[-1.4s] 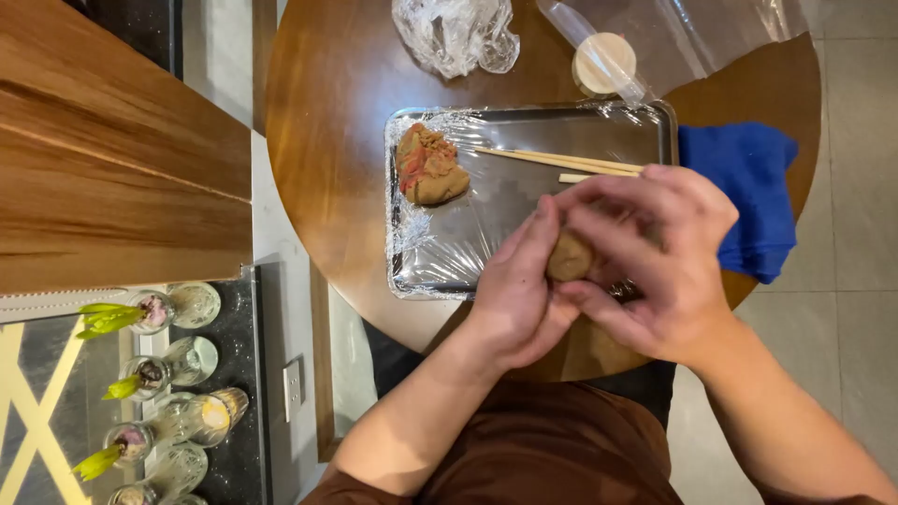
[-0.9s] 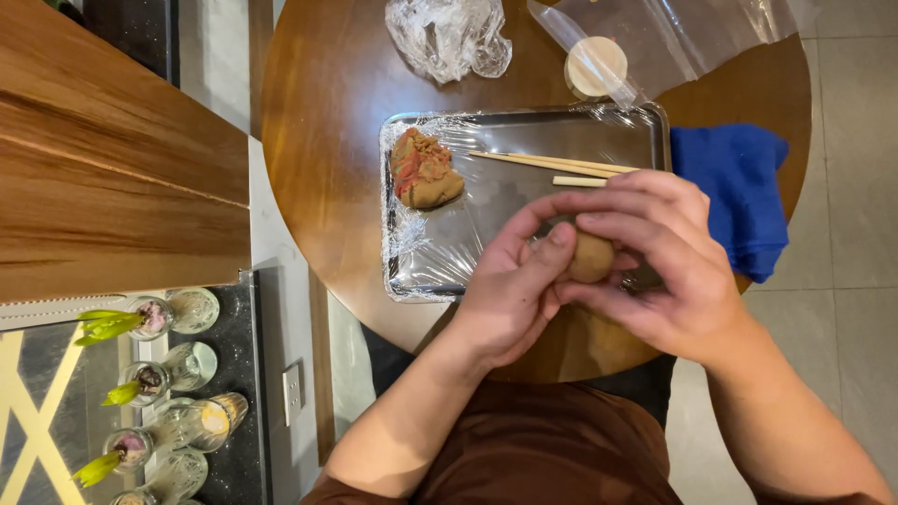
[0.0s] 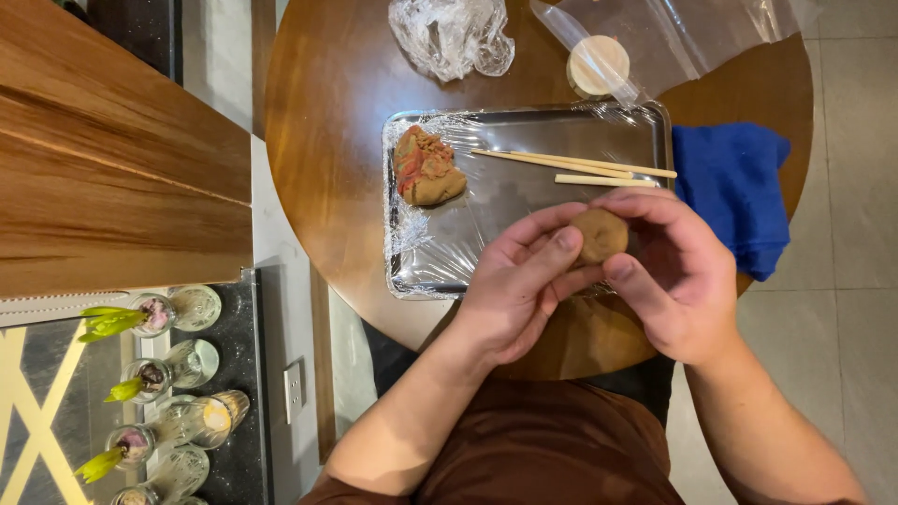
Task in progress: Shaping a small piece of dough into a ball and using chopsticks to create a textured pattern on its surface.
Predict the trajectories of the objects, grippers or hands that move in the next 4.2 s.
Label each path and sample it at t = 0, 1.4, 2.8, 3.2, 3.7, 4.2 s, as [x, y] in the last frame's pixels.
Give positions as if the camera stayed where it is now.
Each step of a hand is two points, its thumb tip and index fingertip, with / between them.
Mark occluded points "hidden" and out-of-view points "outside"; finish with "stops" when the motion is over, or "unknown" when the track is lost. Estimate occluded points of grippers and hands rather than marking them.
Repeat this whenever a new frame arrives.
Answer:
small brown dough ball: [599, 236] [586, 243] [555, 278] [555, 283] [548, 282] [539, 289]
left hand: [571, 239]/[581, 213] [570, 253]/[578, 216] [515, 193]/[581, 218] [542, 194]/[587, 254] [492, 188]/[574, 224] [513, 186]/[565, 239]
right hand: [613, 258]/[613, 209] [602, 272]/[620, 235] [530, 320]/[550, 244] [541, 345]/[542, 234] [538, 313]/[535, 249] [530, 351]/[525, 234]

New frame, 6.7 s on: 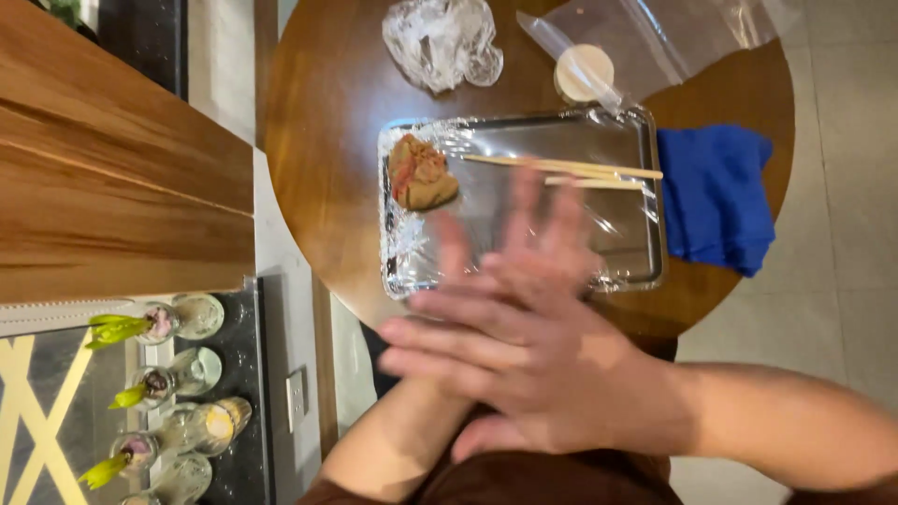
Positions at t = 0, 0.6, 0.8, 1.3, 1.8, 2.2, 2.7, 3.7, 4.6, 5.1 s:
small brown dough ball: hidden [500, 249] [528, 252] [546, 256] [544, 255] [543, 254] [541, 253] [568, 233] [571, 275] [537, 233]
left hand: [439, 217]/[513, 164] [471, 179]/[539, 152] [491, 179]/[561, 156] [499, 191]/[553, 157] [505, 171]/[591, 157] [469, 172]/[553, 153] [468, 158]/[549, 118] [433, 209]/[514, 104] [603, 291]/[590, 198] [479, 231]/[519, 139]
right hand: [461, 415]/[409, 320] [592, 257]/[600, 240] [549, 303]/[544, 234] [547, 290]/[552, 224] [465, 366]/[424, 210] [475, 359]/[427, 202] [526, 298]/[530, 224] [639, 210]/[648, 175] [700, 130]/[596, 86] [552, 259]/[568, 201]

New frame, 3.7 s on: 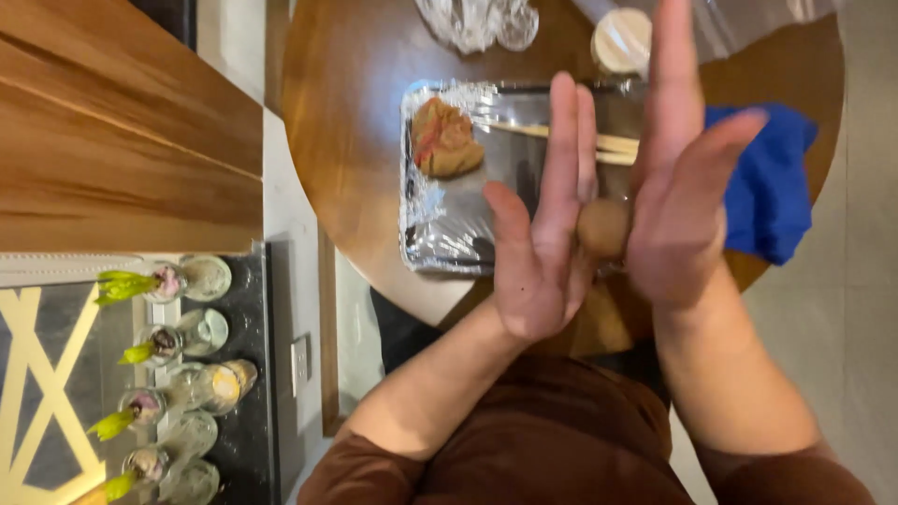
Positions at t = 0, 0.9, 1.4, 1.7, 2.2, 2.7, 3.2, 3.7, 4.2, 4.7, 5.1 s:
small brown dough ball: [605, 227] [616, 268] [584, 223] [588, 239] [617, 255] [598, 264] [603, 237] [614, 244] [573, 236] [602, 262] [582, 250]
left hand: [485, 190]/[570, 88] [656, 285]/[648, 190] [532, 216]/[575, 124] [546, 173]/[607, 122] [548, 273]/[572, 130] [554, 286]/[565, 152] [539, 270]/[550, 127] [554, 279]/[585, 145] [517, 215]/[545, 124] [509, 219]/[567, 117] [565, 198]/[629, 166]
right hand: [673, 210]/[686, 175] [766, 127]/[655, 75] [593, 251]/[615, 193] [605, 274]/[628, 203] [725, 271]/[668, 82] [715, 292]/[644, 95] [681, 240]/[639, 146] [658, 228]/[608, 135] [691, 287]/[602, 132] [594, 301]/[620, 222] [584, 321]/[635, 197]

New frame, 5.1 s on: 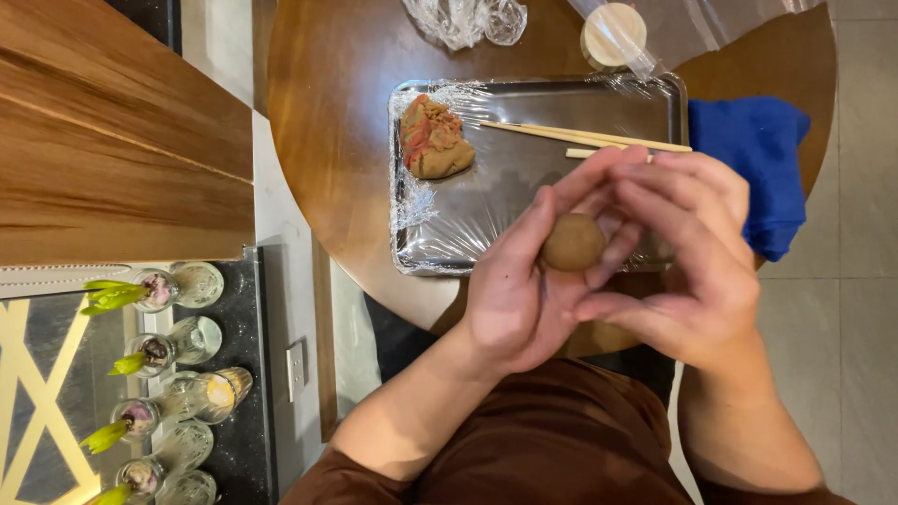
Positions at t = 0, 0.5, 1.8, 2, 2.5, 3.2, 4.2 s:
small brown dough ball: [572, 243] [581, 266] [569, 231] [602, 216] [596, 214] [582, 260] [573, 269]
left hand: [554, 189]/[618, 155] [544, 175]/[604, 139] [524, 175]/[576, 131] [529, 180]/[578, 133] [530, 182]/[572, 142] [521, 178]/[595, 139] [503, 179]/[584, 130]
right hand: [576, 315]/[625, 187] [590, 297]/[623, 201] [588, 277]/[600, 215] [617, 236]/[616, 189] [610, 238]/[623, 187] [567, 297]/[600, 221] [565, 354]/[523, 183]

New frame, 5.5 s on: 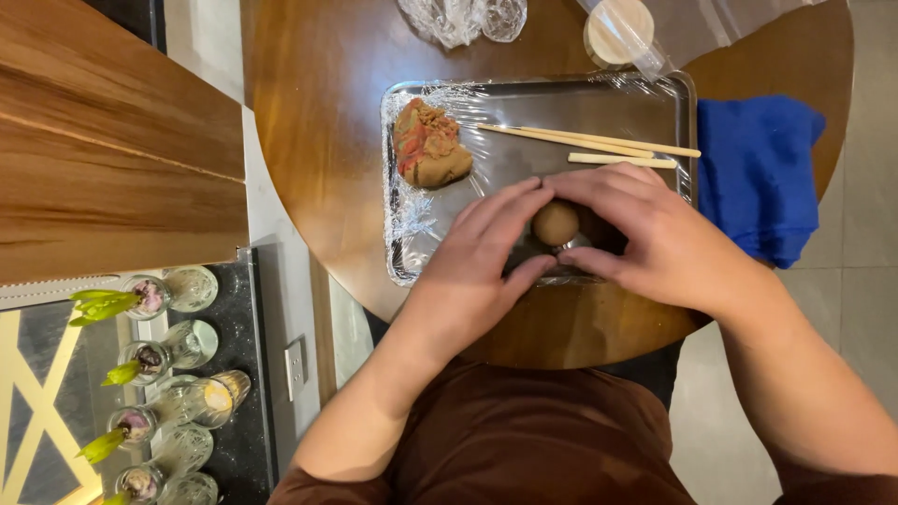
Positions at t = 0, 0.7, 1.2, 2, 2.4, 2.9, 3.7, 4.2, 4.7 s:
short chopstick with teal marking: [622, 160] [622, 160] [622, 160] [622, 160] [623, 163] [662, 193] [666, 186] [631, 204] [628, 194]
left hand: [550, 260]/[549, 191] [560, 245]/[558, 194] [564, 248]/[565, 203] [561, 254]/[568, 193] [564, 244]/[577, 209] [585, 260]/[585, 176] [584, 232]/[581, 210] [563, 252]/[545, 180] [563, 244]/[554, 193]
right hand: [564, 258]/[546, 187] [573, 245]/[564, 185] [660, 177]/[661, 157] [664, 178]/[671, 150] [665, 172]/[667, 160] [691, 193]/[678, 190] [655, 205]/[637, 179] [616, 208]/[622, 202] [613, 193]/[617, 191]

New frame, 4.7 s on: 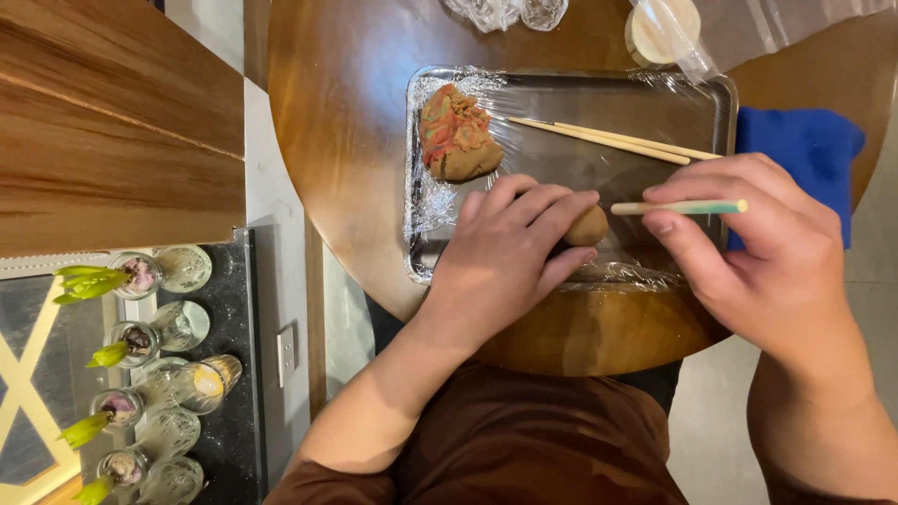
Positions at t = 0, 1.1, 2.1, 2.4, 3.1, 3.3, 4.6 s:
short chopstick with teal marking: [679, 208] [698, 216] [669, 221] [653, 219] [639, 223] stops
right hand: [655, 204]/[659, 202] [663, 210]/[678, 226] [640, 220]/[650, 221] [622, 222]/[634, 219] [610, 227]/[626, 218] stops

